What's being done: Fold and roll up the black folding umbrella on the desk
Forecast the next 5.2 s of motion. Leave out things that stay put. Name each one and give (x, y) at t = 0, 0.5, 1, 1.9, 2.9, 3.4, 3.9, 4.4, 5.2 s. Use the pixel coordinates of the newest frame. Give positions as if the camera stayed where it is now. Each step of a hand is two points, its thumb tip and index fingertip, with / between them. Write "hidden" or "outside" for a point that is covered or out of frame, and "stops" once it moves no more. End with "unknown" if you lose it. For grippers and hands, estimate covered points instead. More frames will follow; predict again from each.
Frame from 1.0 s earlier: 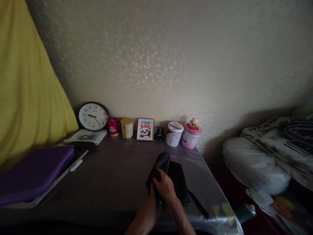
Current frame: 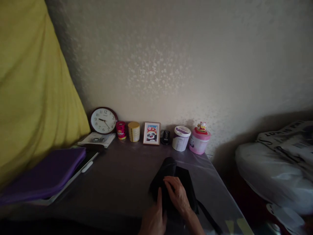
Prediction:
right hand: (166, 183)/(162, 181) (170, 162)/(167, 158) (172, 167)/(170, 164) (189, 194)/(189, 188) (167, 187)/(165, 179) (162, 191)/(158, 189) (162, 199)/(158, 200) (164, 202)/(157, 202) (164, 167)/(161, 166)

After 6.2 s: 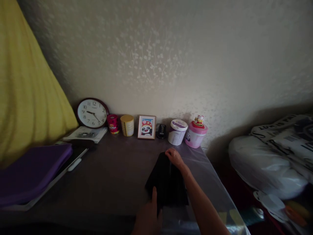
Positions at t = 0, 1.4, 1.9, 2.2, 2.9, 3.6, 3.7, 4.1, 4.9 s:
right hand: (167, 153)/(166, 154) (155, 195)/(152, 204) (175, 165)/(176, 159) (185, 176)/(184, 173) unknown

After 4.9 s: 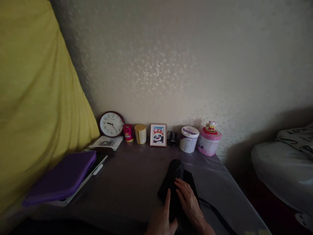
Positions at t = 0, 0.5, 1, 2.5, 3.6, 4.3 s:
right hand: (179, 191)/(174, 183) (176, 164)/(173, 160) (201, 183)/(198, 181) (177, 190)/(175, 183) (169, 191)/(164, 186) (165, 202)/(160, 203)

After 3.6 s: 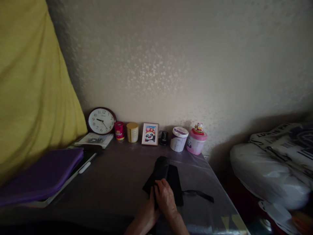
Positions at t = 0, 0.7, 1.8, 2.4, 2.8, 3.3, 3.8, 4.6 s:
right hand: (159, 186)/(155, 182) (155, 196)/(151, 197) (163, 159)/(161, 157) (183, 182)/(182, 178) (177, 185)/(179, 180) (167, 182)/(170, 175) (158, 181)/(159, 173) (155, 195)/(150, 196)

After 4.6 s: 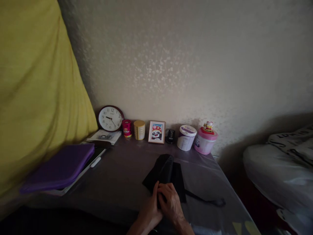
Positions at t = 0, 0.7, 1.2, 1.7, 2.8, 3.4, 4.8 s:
black folding umbrella: (163, 177) (161, 179) (163, 179) (163, 178) (161, 176) (161, 176) (155, 178)
left hand: (163, 205)/(156, 182) (163, 205)/(157, 183) (163, 204)/(156, 183) (162, 202)/(155, 183) (162, 204)/(155, 183) (164, 204)/(154, 179) (157, 200)/(151, 182)
right hand: (161, 193)/(156, 194) (164, 166)/(160, 163) (181, 162)/(180, 160) (182, 180)/(181, 177) (165, 183)/(162, 177) (163, 185)/(158, 184) (161, 157)/(159, 155)

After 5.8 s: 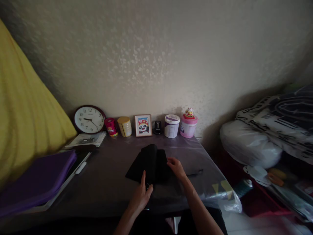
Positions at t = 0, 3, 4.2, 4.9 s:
black folding umbrella: (149, 165) (159, 166) (168, 161) (167, 161)
right hand: (168, 162)/(167, 158) (159, 158)/(167, 154) (168, 152)/(178, 144) (170, 151)/(172, 145)

